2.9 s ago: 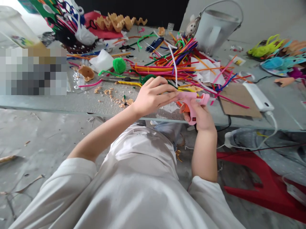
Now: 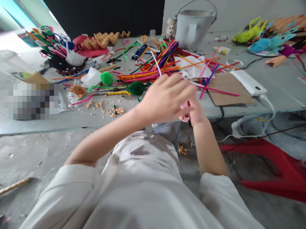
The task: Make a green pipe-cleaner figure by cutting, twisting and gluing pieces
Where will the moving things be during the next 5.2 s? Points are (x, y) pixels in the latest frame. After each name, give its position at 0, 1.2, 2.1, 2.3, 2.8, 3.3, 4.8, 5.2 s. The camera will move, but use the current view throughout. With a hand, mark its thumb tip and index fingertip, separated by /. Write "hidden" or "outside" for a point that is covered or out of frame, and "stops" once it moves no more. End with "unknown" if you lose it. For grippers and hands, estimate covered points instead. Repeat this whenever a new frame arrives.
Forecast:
pink hot glue gun: hidden hidden (173, 101) (168, 104) (167, 108) (166, 107) stops
left hand: (196, 112)/(190, 102) (193, 135)/(181, 133) (147, 99)/(142, 94) (150, 103)/(147, 99) (149, 97)/(146, 102) (150, 101)/(146, 106) (148, 99)/(145, 104) (148, 99)/(144, 104)

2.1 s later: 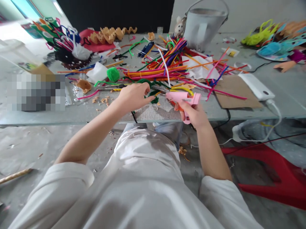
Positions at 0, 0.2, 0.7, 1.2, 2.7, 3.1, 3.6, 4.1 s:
pink hot glue gun: (184, 99) (178, 102) (177, 106) (175, 105) (173, 107) (173, 107) (175, 106) (177, 106)
left hand: (153, 97)/(148, 92) (156, 101)/(152, 96) (155, 95)/(151, 100) (156, 99)/(152, 103) (154, 97)/(150, 102) (154, 97)/(150, 102) (154, 98)/(150, 103) (155, 99)/(152, 103)
right hand: (178, 100)/(177, 109) (173, 104)/(176, 112) (176, 107)/(180, 117) stops

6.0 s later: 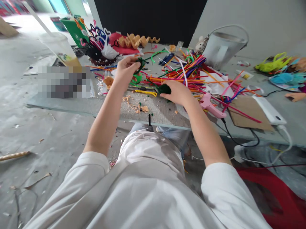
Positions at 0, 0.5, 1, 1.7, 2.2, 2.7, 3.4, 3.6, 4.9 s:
small green pipe-cleaner wing piece: (140, 64) (156, 80) (160, 64) (157, 62) (177, 100) (176, 70) (183, 76) stops
green pipe-cleaner swan body: (164, 90) (178, 79) (178, 83) (178, 85) (182, 84) (186, 83) (196, 84) (195, 84) (193, 84)
left hand: (145, 58)/(139, 61) (158, 82)/(155, 78) (159, 73)/(161, 67) (161, 72)/(154, 73) (173, 110)/(177, 106) (177, 77)/(169, 83) (186, 83)/(171, 86) (185, 84)/(173, 86) (185, 83)/(174, 86)
right hand: (162, 94)/(161, 84) (177, 87)/(182, 72) (182, 81)/(184, 76) (169, 87)/(178, 80) unknown

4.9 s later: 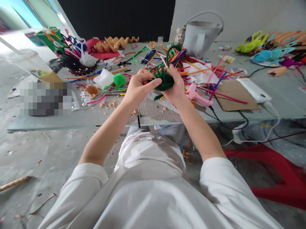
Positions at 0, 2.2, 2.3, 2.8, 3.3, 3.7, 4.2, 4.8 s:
small green pipe-cleaner wing piece: (159, 73) (159, 78) (160, 77) (160, 77) (160, 74) (157, 78) (157, 78) (158, 74)
left hand: (163, 81)/(155, 85) (165, 91)/(158, 72) (165, 91)/(158, 72) (143, 70)/(153, 72) (149, 75)/(142, 87) (163, 87)/(147, 84) (163, 85)/(152, 81) (160, 83)/(153, 76)

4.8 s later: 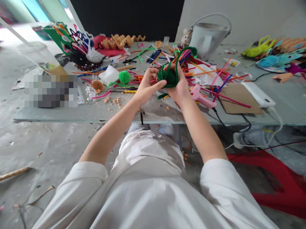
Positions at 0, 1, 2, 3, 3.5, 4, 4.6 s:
small green pipe-cleaner wing piece: (164, 73) (158, 68) (157, 68) (160, 67) (159, 68) (160, 72) (162, 84)
green pipe-cleaner swan body: (169, 78) (162, 74) (160, 75) (163, 75) (157, 77) (158, 80) (160, 87)
left hand: (166, 81)/(159, 74) (166, 82)/(159, 73) (165, 85)/(158, 77) (161, 84)/(162, 75) (153, 80)/(153, 73) (153, 83)/(154, 76) (157, 90)/(160, 82)

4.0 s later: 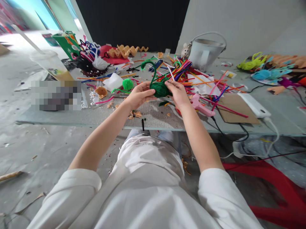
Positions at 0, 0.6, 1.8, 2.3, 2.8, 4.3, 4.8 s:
small green pipe-cleaner wing piece: (162, 82) (164, 93) (163, 96) (150, 91) (153, 100) (158, 105) (158, 105)
green pipe-cleaner swan body: (160, 89) (161, 95) (160, 95) (148, 94) (149, 102) (154, 105) (154, 105)
bunch of short green pipe-cleaner strips: (164, 103) hidden hidden (165, 101) (169, 95) (170, 118) (168, 122)
left hand: (155, 91)/(156, 85) (159, 98)/(162, 91) (158, 100)/(160, 93) (149, 99)/(145, 92) (141, 108)/(144, 97) (171, 126)/(164, 131) (172, 131)/(167, 131)
right hand: (164, 81)/(164, 85) (161, 84)/(161, 84) (164, 83)/(166, 80) (162, 103)/(162, 103) (169, 94)/(170, 93) (208, 121)/(201, 117) (168, 123)/(170, 128)

